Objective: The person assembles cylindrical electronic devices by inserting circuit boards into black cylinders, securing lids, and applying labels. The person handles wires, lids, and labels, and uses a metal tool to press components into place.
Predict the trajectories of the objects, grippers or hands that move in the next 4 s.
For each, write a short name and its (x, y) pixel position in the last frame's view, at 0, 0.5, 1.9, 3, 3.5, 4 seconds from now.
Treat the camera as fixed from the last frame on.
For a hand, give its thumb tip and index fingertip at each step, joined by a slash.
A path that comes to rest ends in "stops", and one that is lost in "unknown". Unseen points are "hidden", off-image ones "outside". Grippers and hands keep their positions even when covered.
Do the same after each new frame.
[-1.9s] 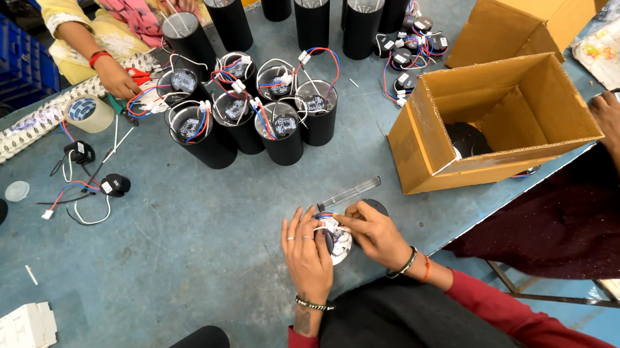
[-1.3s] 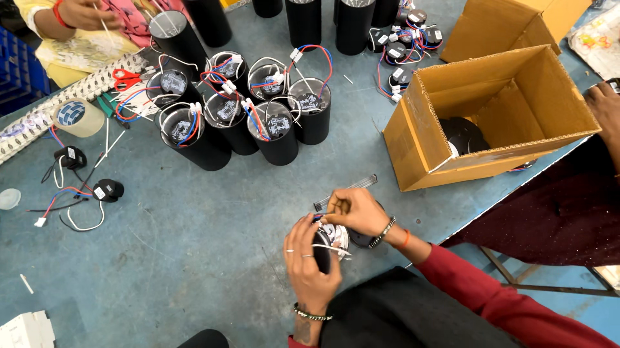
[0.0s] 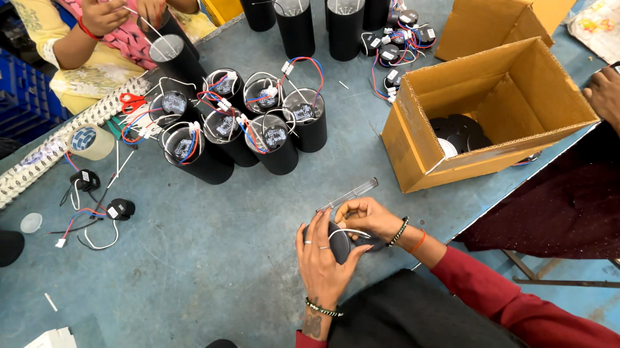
black cylinder housing with white lead wire: (331, 247) (331, 253) (316, 255) (318, 251) stops
round dark grey lid with holes: (335, 243) (334, 248) (310, 251) (303, 253) stops
left hand: (369, 246)/(325, 210) (351, 250)/(319, 220) (341, 261)/(289, 233) (341, 261)/(296, 231) stops
right hand: (340, 226)/(335, 221) (330, 227)/(327, 218) (340, 259)/(286, 252) (337, 260)/(278, 246) (341, 258)/(284, 247) (339, 260)/(284, 250)

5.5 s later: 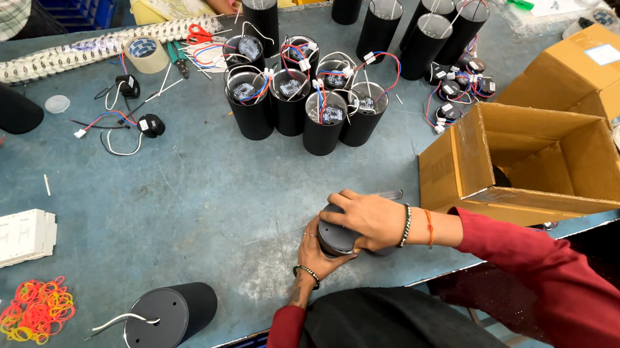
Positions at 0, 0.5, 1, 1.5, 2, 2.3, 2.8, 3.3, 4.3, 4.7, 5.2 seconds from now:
round dark grey lid with holes: (340, 229) (341, 229) (346, 226) (341, 232) (342, 233) (338, 239) (333, 240) (335, 241) (342, 233) (345, 228) (346, 225)
left hand: (356, 256)/(321, 213) (356, 257)/(322, 213) (368, 254)/(322, 208) (342, 265)/(336, 205) (367, 258)/(307, 213) (337, 269)/(328, 210) (329, 268)/(298, 237) (330, 276)/(322, 264) (344, 265)/(341, 255) (345, 271)/(348, 253) (366, 274)/(354, 243)
right hand: (362, 250)/(321, 213) (358, 257)/(328, 210) (357, 256)/(334, 204) (376, 256)/(336, 227) (368, 224)/(335, 217) (373, 244)/(323, 239) (362, 256)/(310, 242) (359, 255)/(311, 237) (356, 254)/(321, 220) (362, 247)/(327, 211) (361, 248)/(328, 210)

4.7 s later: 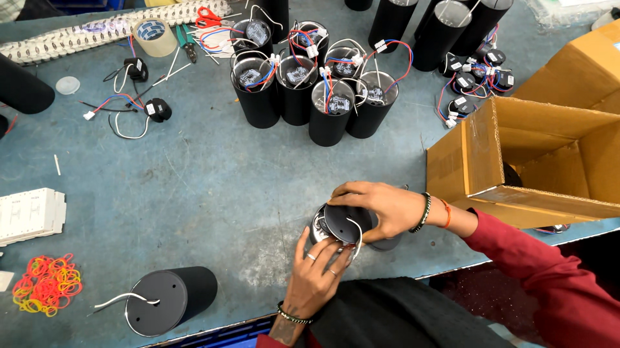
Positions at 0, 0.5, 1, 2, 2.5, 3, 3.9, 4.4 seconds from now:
round dark grey lid with holes: (348, 219) (348, 217) (349, 220) (342, 229) (334, 228) (335, 223) (341, 230) (345, 228)
long flat shiny metal tool: (378, 190) (378, 190) (378, 190) (378, 190) (378, 190) (378, 190) (374, 192) (388, 181)
left hand: (346, 263)/(350, 245) (367, 266)/(356, 235) (358, 258)/(354, 239) (356, 252)/(314, 207) (347, 252)/(314, 212) (347, 254)/(314, 210) (353, 249)/(323, 203) (356, 252)/(320, 203)
right hand: (364, 240)/(330, 202) (363, 240)/(332, 201) (361, 242)/(331, 202) (364, 252)/(320, 218) (361, 250)/(315, 216) (342, 248)/(326, 207) (379, 207)/(374, 182) (382, 186)/(382, 177)

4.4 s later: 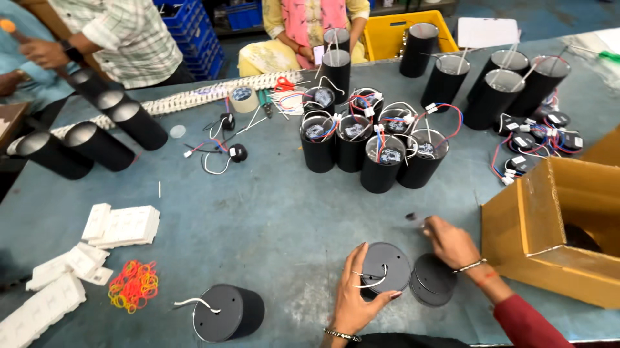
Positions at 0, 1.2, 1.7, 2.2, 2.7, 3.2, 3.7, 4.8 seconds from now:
long flat shiny metal tool: (432, 227) (399, 241) (393, 246) (385, 261) (386, 263) (388, 264) (386, 267) (372, 264)
left hand: (396, 294)/(362, 241) (400, 292)/(358, 243) (400, 290)/(360, 243) (401, 290)/(361, 243) (402, 292)/(361, 241) (408, 288)/(364, 244) (405, 290)/(358, 247) (401, 288)/(370, 237)
right hand: (425, 231)/(426, 223) (403, 249)/(393, 228) (393, 251)/(380, 234) (385, 276)/(369, 262) (384, 278)/(362, 262) (393, 265)/(367, 240) (392, 277)/(375, 253) (380, 277)/(385, 254)

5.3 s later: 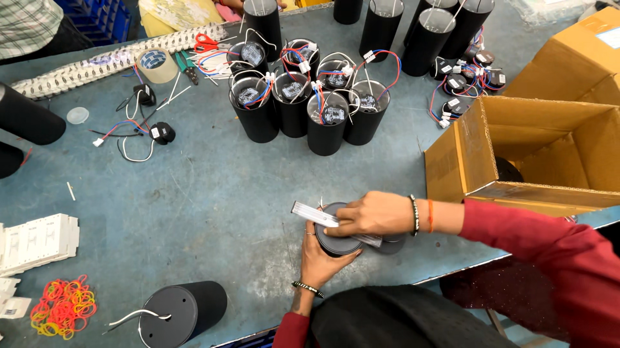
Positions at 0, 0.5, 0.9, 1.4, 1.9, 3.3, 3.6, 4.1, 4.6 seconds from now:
black cylinder housing with white lead wire: (338, 234) (336, 233) (336, 233) (336, 237) (336, 235) (337, 236) (341, 235) (267, 247) (215, 267)
round dark grey lid with holes: (340, 228) (339, 228) (337, 229) (337, 230) (337, 228) (339, 231) (342, 229) (266, 241) (212, 261)
long flat shiny metal tool: (336, 223) (337, 226) (334, 228) (347, 232) (347, 229) (363, 209) (376, 218) (392, 196) (385, 192)
left hand: (360, 250)/(319, 208) (354, 254)/(321, 210) (359, 249)/(317, 206) (356, 246)/(317, 210) (360, 245)/(312, 210) (356, 246)/(320, 210) (362, 253)/(321, 209) (290, 248)/(238, 232) (271, 251)/(244, 242)
right hand: (353, 232)/(323, 230) (352, 226)/(318, 227) (345, 237)/(331, 213) (330, 225)/(336, 187) (338, 229)/(331, 192) (339, 215)/(347, 210) (365, 216)/(356, 212) (384, 207)/(384, 182) (385, 196)/(383, 174)

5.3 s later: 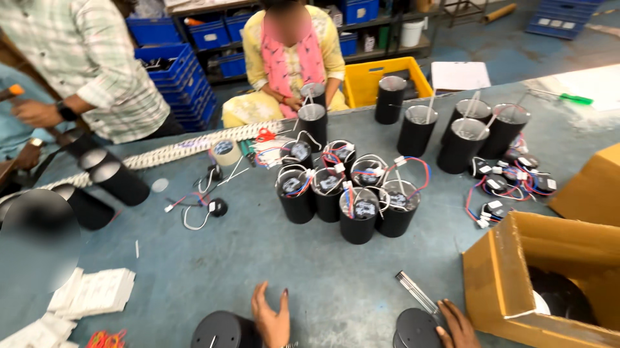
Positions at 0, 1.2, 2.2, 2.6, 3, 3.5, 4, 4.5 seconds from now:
long flat shiny metal tool: (419, 295) (424, 295) (425, 307) stops
black cylinder housing with driver and coloured wires: (358, 216) (353, 330) outside stops
left hand: (289, 291)/(268, 278) outside/(336, 334) (340, 318)/(346, 309) (349, 332)/(347, 308) (335, 337)/(337, 321) (333, 335)/(336, 327) (334, 341)/(336, 333) (335, 336)/(340, 326)
right hand: (430, 317)/(433, 290) (439, 321)/(441, 299) outside (363, 320)/(351, 308) (359, 322)/(351, 311) (358, 336)/(348, 320) (359, 336)/(350, 325) outside/(357, 337)

